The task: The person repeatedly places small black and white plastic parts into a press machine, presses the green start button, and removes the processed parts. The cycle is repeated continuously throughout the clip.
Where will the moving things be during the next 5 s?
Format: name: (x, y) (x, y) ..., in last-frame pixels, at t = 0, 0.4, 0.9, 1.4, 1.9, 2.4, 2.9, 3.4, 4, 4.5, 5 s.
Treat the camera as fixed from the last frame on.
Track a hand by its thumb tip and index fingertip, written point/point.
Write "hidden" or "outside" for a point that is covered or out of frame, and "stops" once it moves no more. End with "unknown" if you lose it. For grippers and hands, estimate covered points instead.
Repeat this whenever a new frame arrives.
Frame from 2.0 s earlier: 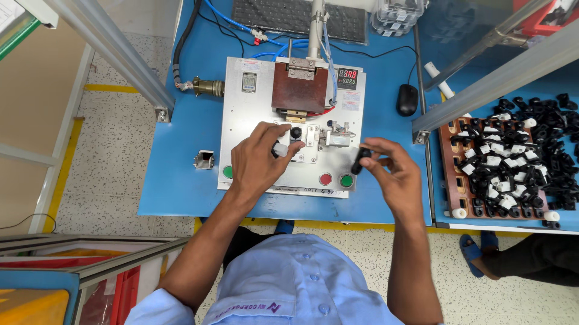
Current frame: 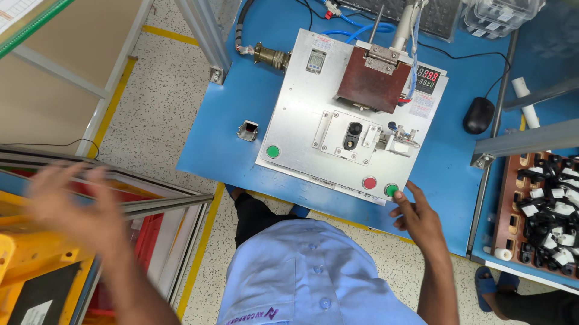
black and white plastic part: (352, 136) (352, 136) (352, 136) (352, 136) (352, 136) (352, 136) (352, 136) (352, 136) (354, 142) (260, 105) (297, 151)
black and white plastic part: hidden hidden hidden hidden (512, 199) (441, 202) (407, 192) (413, 201) (397, 179) (353, 145) (352, 142)
right hand: (398, 193)/(403, 183) (390, 186)/(382, 183) (390, 187)/(381, 180) (506, 194)/(529, 205) (516, 209)/(522, 204) (447, 203)/(446, 193) (385, 190)/(394, 175) (409, 199)/(416, 186) (399, 183)/(405, 164) (354, 144)/(372, 127) (355, 144)/(362, 140)

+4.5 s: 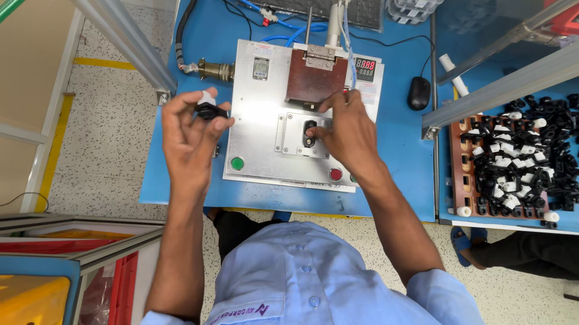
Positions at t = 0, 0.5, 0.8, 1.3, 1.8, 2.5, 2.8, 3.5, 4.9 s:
black and white plastic part: (209, 108) (256, 148) (207, 146) (202, 161) (209, 139) hidden hidden (200, 166) hidden
black and white plastic part: (309, 134) (308, 131) (301, 131) (301, 131) (301, 131) (301, 131) (301, 131) (301, 131) (299, 125)
black and white plastic part: hidden hidden hidden hidden hidden hidden (465, 140) hidden (336, 140)
left hand: (219, 122)/(204, 103) (263, 164)/(235, 134) (225, 153)/(208, 135) (229, 162)/(222, 152) (244, 143)/(234, 135) (300, 125)/(287, 104) (304, 126)/(289, 109) (227, 163)/(212, 154) (308, 127)/(299, 109)
right hand: (310, 132)/(324, 114) (311, 132)/(317, 128) (361, 156)/(369, 141) (349, 174)/(345, 169) (397, 160)/(391, 155) (466, 137)/(475, 134) (474, 141)/(472, 137) (353, 178)/(354, 170) (338, 145)/(343, 126)

